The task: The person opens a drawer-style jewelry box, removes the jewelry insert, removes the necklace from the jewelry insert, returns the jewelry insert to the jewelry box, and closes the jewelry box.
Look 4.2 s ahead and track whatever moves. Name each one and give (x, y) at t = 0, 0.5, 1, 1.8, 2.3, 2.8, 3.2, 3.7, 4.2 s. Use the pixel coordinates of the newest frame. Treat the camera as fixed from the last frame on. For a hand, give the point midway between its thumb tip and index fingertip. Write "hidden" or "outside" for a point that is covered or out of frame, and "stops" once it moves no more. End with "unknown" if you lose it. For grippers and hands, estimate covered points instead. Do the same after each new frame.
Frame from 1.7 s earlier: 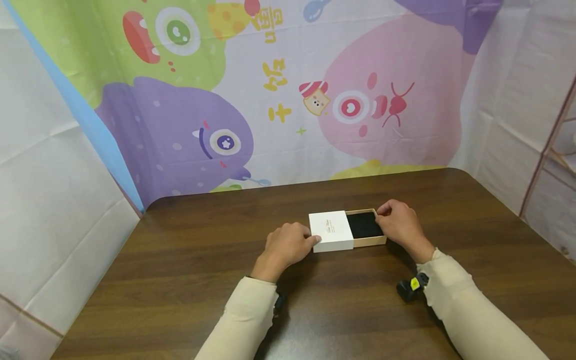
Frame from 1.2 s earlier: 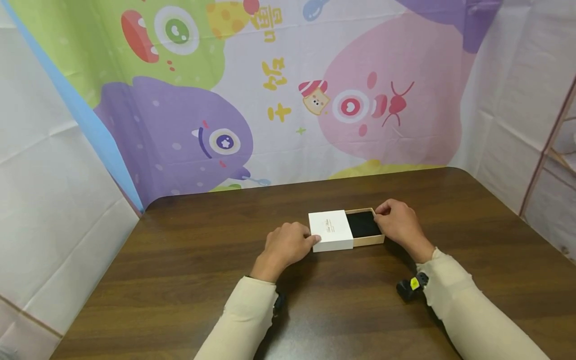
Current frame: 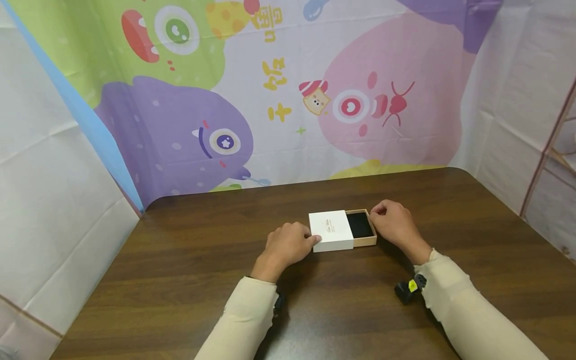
right hand: (366, 212) (361, 212) (357, 213) (351, 213) (350, 214) (348, 216) stops

